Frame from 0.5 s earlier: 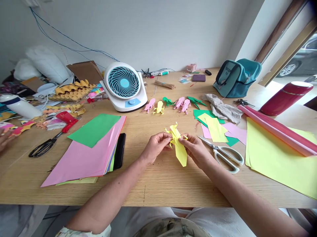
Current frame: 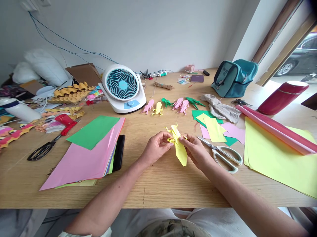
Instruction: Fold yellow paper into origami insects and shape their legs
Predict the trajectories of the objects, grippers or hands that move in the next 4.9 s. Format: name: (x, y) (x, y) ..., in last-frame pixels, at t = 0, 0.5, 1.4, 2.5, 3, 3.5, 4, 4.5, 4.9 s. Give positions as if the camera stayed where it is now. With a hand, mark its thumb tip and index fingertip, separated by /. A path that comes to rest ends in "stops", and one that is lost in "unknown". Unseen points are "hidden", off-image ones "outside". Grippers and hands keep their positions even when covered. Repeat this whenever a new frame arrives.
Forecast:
yellow origami insect with long body: (178, 143) (177, 143) (178, 142) (177, 144) (177, 144) (173, 144) (171, 142) stops
left hand: (175, 144)/(172, 140) (172, 143)/(171, 140) (169, 136)/(171, 141) (167, 144)/(172, 141) (169, 144)/(172, 141) (174, 142)/(173, 143) (172, 137)/(171, 140) (169, 135)/(173, 139) (169, 136)/(172, 138)
right hand: (178, 139)/(180, 141) (176, 140)/(178, 142) (177, 138)/(181, 141) (174, 143)/(177, 144) (176, 143)/(177, 144) (172, 145)/(175, 142) (173, 147)/(175, 142) (175, 144)/(175, 141) (176, 143)/(174, 141)

